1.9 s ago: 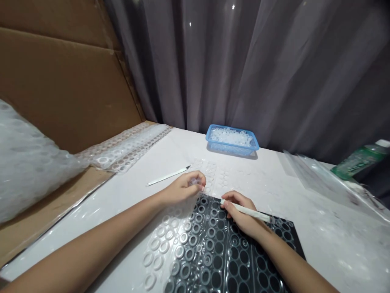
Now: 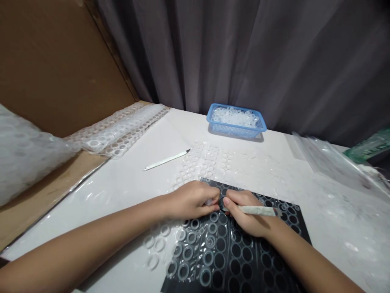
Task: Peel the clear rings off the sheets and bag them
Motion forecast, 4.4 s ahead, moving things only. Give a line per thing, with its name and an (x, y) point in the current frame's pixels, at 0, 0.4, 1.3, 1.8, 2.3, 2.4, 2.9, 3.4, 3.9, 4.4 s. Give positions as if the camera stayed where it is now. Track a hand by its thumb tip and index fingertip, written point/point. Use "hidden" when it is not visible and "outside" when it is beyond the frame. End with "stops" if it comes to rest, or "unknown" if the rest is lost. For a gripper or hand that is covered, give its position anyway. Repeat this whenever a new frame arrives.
white stylus pen: (253, 211) (255, 208) (252, 212) (250, 220) (248, 216) (249, 217) (248, 228) (248, 229) (243, 232) (240, 236)
handful of clear rings: (210, 201) (205, 198) (200, 192) (208, 219) (199, 213) (203, 221) (209, 229) (196, 223) hidden hidden
left hand: (218, 208)/(208, 206) (217, 212)/(207, 206) (212, 200)/(208, 205) (215, 238)/(212, 227) (209, 229)/(204, 231) (206, 228)/(204, 233) (210, 252)/(209, 235) (204, 248)/(202, 251) (196, 257)/(204, 258) (210, 270)/(206, 273)
right hand: (224, 199)/(234, 211) (224, 203)/(233, 220) (223, 209)/(235, 224) (220, 218)/(233, 230) (220, 219)/(233, 232) (219, 225)/(231, 238) (216, 233)/(228, 245) (217, 234)/(231, 243) (214, 247)/(225, 257) (214, 245)/(225, 257)

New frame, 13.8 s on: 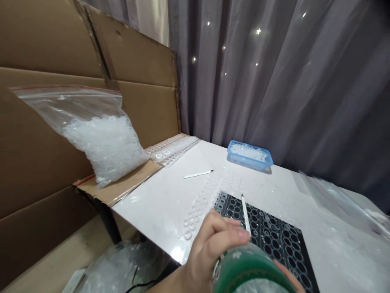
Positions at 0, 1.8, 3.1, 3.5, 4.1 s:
green plastic drink bottle: (251, 275) hidden (265, 231) (256, 229) (265, 228)

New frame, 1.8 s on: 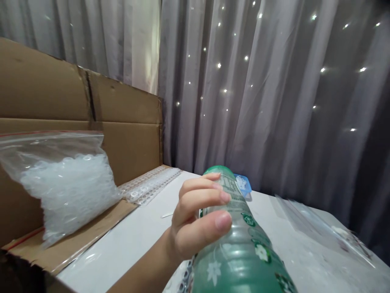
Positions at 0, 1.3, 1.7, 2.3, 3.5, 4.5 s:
green plastic drink bottle: (235, 244) (238, 265) (237, 268) (243, 264) (248, 266) (268, 280)
left hand: (218, 216)/(232, 224) (237, 284)/(232, 241) (230, 280)/(233, 240) (232, 278)/(237, 243) (235, 279)/(242, 244) (242, 275)/(258, 252)

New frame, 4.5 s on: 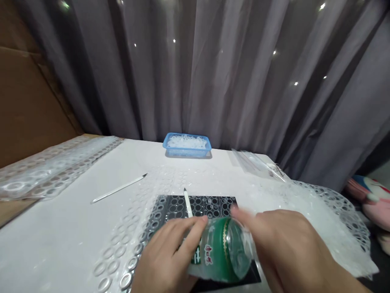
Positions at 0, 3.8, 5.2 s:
white stylus pen: (188, 205) (188, 205) (184, 221)
green plastic drink bottle: (218, 249) (248, 166) (248, 166)
empty clear zip bag: (257, 166) hidden (232, 173)

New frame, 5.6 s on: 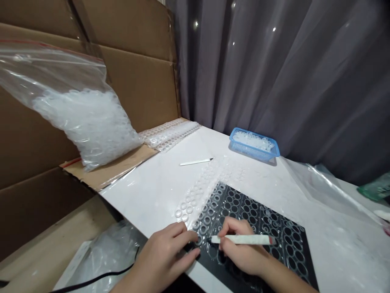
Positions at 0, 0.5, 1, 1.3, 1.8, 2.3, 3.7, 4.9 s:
white stylus pen: (243, 239) (237, 247) (239, 235) (238, 240) (240, 231) (244, 224) (239, 210) (240, 219)
left hand: (194, 246)/(196, 244) (196, 240)/(196, 246) (200, 234)/(205, 235) (201, 226)/(201, 233) (207, 223)/(207, 224) (192, 198)/(193, 204) (215, 205)/(213, 210) (211, 190)/(211, 192)
right hand: (224, 239)/(223, 241) (219, 246)/(218, 251) (220, 235)/(222, 236) (220, 236)/(223, 240) (221, 226)/(223, 228) (222, 220)/(225, 220) (226, 209)/(226, 209) (229, 197)/(230, 197)

